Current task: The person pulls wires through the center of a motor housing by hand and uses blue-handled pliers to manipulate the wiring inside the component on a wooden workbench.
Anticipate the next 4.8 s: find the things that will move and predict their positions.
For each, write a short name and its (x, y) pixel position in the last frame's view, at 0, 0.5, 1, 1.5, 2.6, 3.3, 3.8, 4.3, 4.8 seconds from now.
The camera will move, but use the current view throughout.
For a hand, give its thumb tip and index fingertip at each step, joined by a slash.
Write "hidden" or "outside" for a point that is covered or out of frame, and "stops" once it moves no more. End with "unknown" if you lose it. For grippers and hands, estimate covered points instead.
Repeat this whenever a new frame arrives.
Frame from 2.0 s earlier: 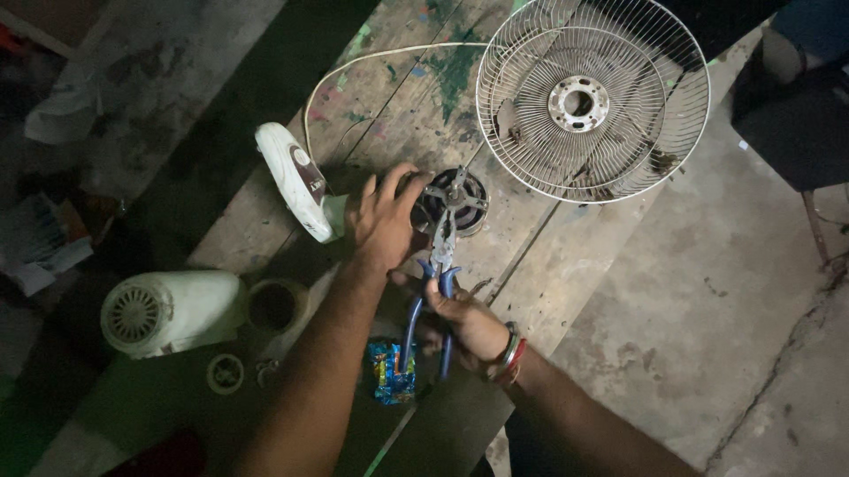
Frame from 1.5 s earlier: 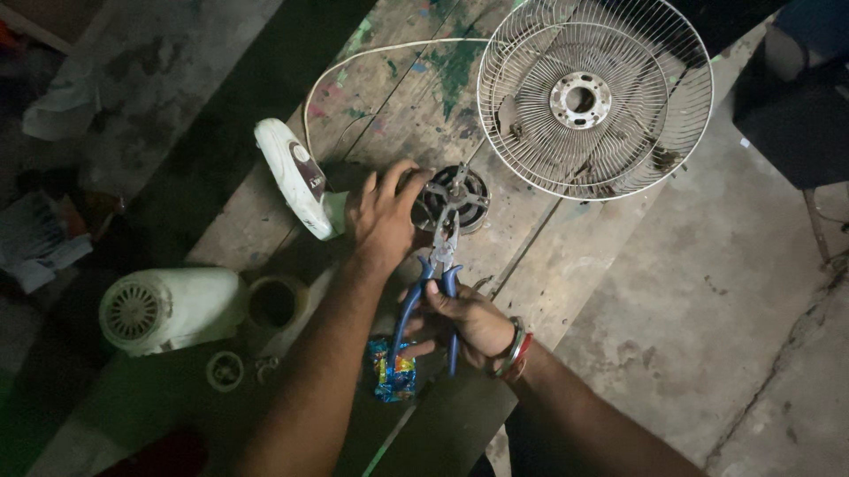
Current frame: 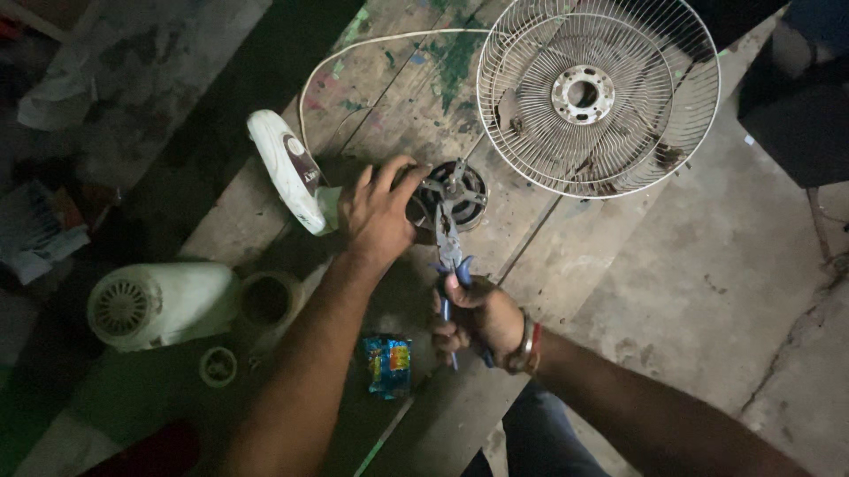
blue-handled pliers: (454, 269) (483, 255) (463, 274) (443, 302) (434, 291) (431, 279) (438, 281) (461, 280) (473, 272)
left hand: (404, 213)/(425, 170) (426, 246)/(423, 172) (411, 221)/(427, 169) (443, 243)/(427, 166) (433, 239)/(423, 170) (398, 212)/(423, 171) (412, 212)/(425, 170) (429, 227)/(424, 171) (428, 244)/(422, 176)
right hand: (454, 276)/(442, 306) (491, 260)/(499, 294) (464, 297)/(463, 315) (424, 339)/(426, 345) (439, 313)/(421, 327) (432, 288)/(418, 314) (436, 287)/(414, 310) (461, 290)/(454, 316) (478, 274)/(482, 302)

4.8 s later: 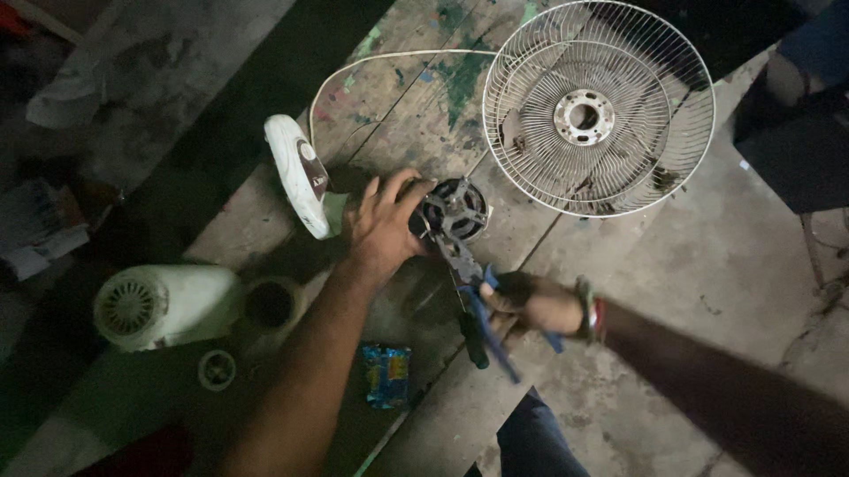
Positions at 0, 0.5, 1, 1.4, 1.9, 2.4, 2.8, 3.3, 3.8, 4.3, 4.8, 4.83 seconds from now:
blue-handled pliers: (475, 282) (443, 286) (439, 278) (438, 278) (437, 280) (441, 279) (441, 281) (444, 282) (453, 283) (471, 263) (470, 279) (467, 282)
left hand: (432, 254)/(428, 188) (417, 217)/(431, 180) (400, 223)/(427, 183) (401, 222)/(428, 182) (409, 233)/(429, 185) (399, 220)/(430, 184) (401, 226)/(429, 184) (407, 223)/(431, 183) (402, 228)/(430, 184) (427, 257)/(419, 190) (435, 250)/(424, 186) (436, 249)/(424, 184)
right hand: (480, 284)/(483, 312) (443, 298)/(429, 319) (442, 288)/(427, 311) (437, 286)/(399, 304) (445, 286)/(400, 306) (435, 285)/(398, 305) (437, 290)/(403, 308) (441, 291)/(423, 322) (442, 291)/(441, 314) (469, 280)/(499, 303) (470, 296)/(492, 332) (470, 304)/(484, 330)

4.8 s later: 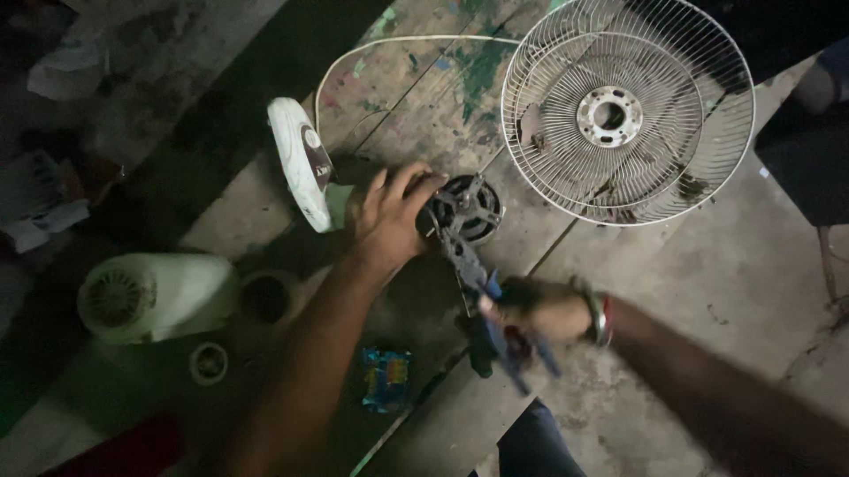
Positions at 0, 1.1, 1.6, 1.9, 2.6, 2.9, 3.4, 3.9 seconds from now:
blue-handled pliers: (480, 285) (457, 311) (444, 298) (443, 281) (447, 280) (448, 281) (450, 283) (448, 290)
left hand: (449, 248)/(441, 178) (452, 237)/(423, 176) (416, 222)/(420, 185) (407, 208)/(424, 180) (401, 197)/(421, 179) (405, 202)/(422, 180) (417, 218)/(424, 183) (402, 209)/(417, 180)
right hand: (483, 309)/(494, 336) (448, 344)/(446, 337) (446, 314)/(439, 346) (450, 289)/(413, 303) (451, 294)/(420, 303) (454, 291)/(420, 316) (455, 289)/(427, 308) (444, 331)/(440, 319)

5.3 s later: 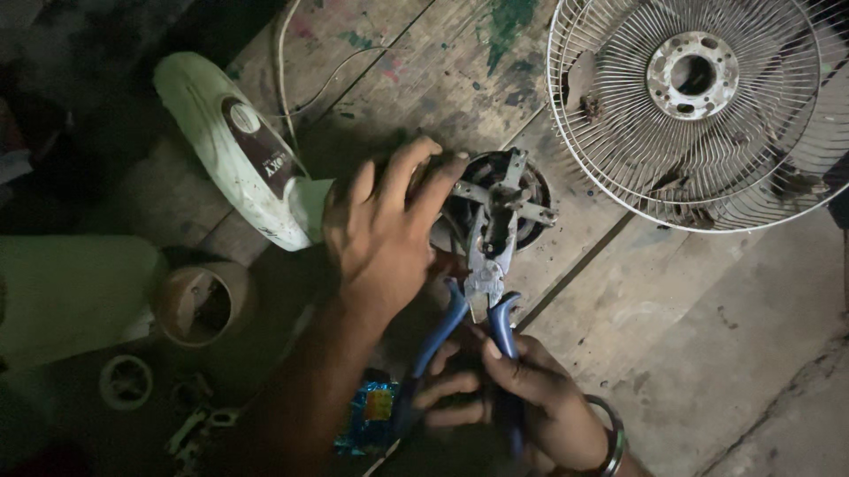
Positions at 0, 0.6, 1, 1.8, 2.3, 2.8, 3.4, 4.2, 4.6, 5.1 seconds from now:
blue-handled pliers: (482, 299) (482, 299) (486, 300) (492, 313) (493, 319) (508, 313) (462, 327) (466, 321) (475, 323) (483, 330)
table fan motor on white base: (500, 200) (500, 200) (499, 203) (494, 213) (484, 224) (484, 215) (485, 208) (486, 206) (488, 211) (482, 221)
left hand: (421, 202)/(454, 158) (422, 232)/(454, 163) (425, 209)/(456, 161) (418, 211)/(448, 169) (470, 244)/(446, 173) (453, 250)/(442, 177) (405, 228)/(444, 170) (400, 201)/(443, 158) (403, 222)/(447, 168) (410, 241)/(440, 183)
right hand: (493, 346)/(447, 346) (487, 358)/(419, 326) (491, 374)/(430, 339) (518, 397)/(462, 367) (543, 383)/(491, 376) (560, 374)/(535, 364) (468, 373)/(427, 383) (469, 358)/(437, 386) (471, 352)/(443, 353) (485, 362)/(466, 379)

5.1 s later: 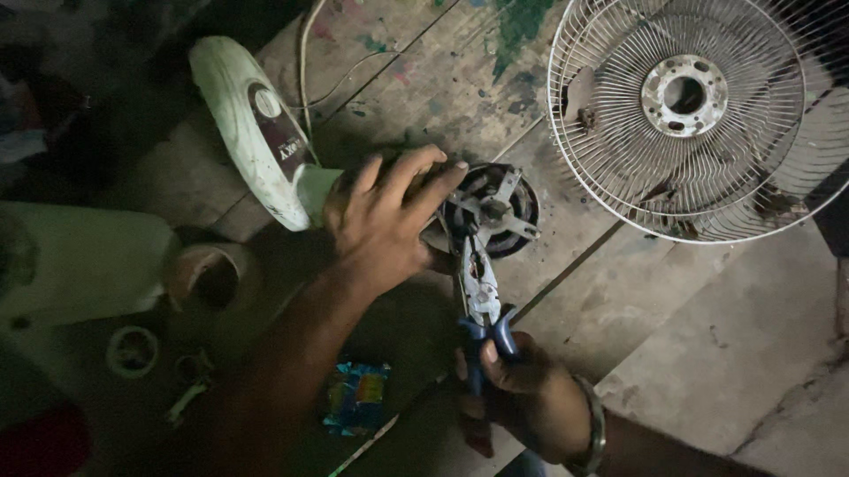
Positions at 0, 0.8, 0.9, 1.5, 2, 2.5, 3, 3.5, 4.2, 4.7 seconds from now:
blue-handled pliers: (486, 315) (525, 281) (523, 287) (457, 304) (466, 307) (483, 310) (508, 302) (514, 306) (465, 321) (461, 309)
table fan motor on white base: (490, 211) (483, 209) (486, 206) (491, 204) (494, 204) (489, 204) (485, 209) (492, 198) stops
left hand: (419, 228)/(451, 172) (450, 267)/(450, 174) (451, 259)/(457, 165) (416, 204)/(459, 158) (411, 204)/(462, 161) (465, 216)/(458, 160) (467, 263)/(457, 170) (478, 257)/(456, 151) (446, 213)/(454, 150) (416, 214)/(460, 154)
right hand: (487, 345)/(467, 362) (562, 299)/(563, 319) (559, 304)/(552, 322) (447, 337)/(422, 361) (454, 331)/(428, 342) (490, 337)/(467, 364) (525, 325)/(539, 362) (521, 343)/(520, 350) (456, 371)/(430, 384) (468, 352)/(425, 346)

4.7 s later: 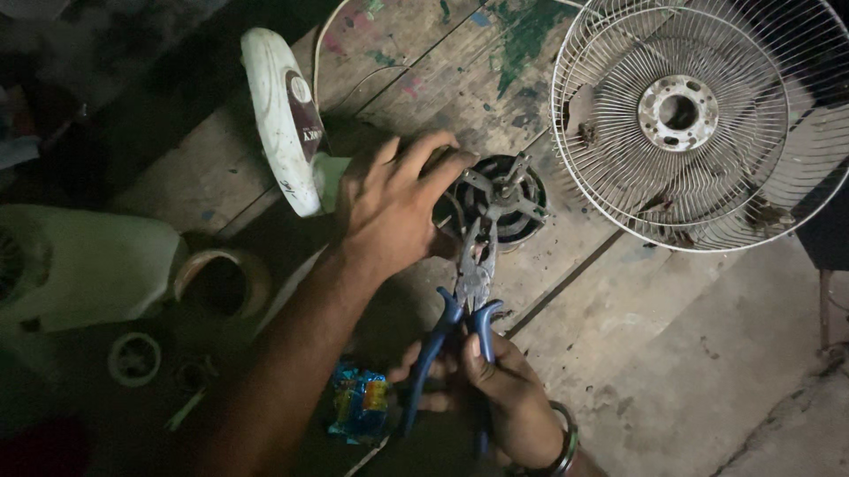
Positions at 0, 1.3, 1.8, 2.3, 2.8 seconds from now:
blue-handled pliers: (470, 305) (470, 312) (496, 320) (520, 294) (508, 297)
left hand: (424, 217)/(468, 159) (429, 204)/(464, 163) (426, 215)/(469, 167) (456, 261)/(462, 157) (449, 250)/(466, 174)
right hand: (477, 345)/(434, 342) (453, 344)/(430, 358) (500, 356)/(475, 359) (564, 324)/(529, 340) (520, 348)/(486, 353)

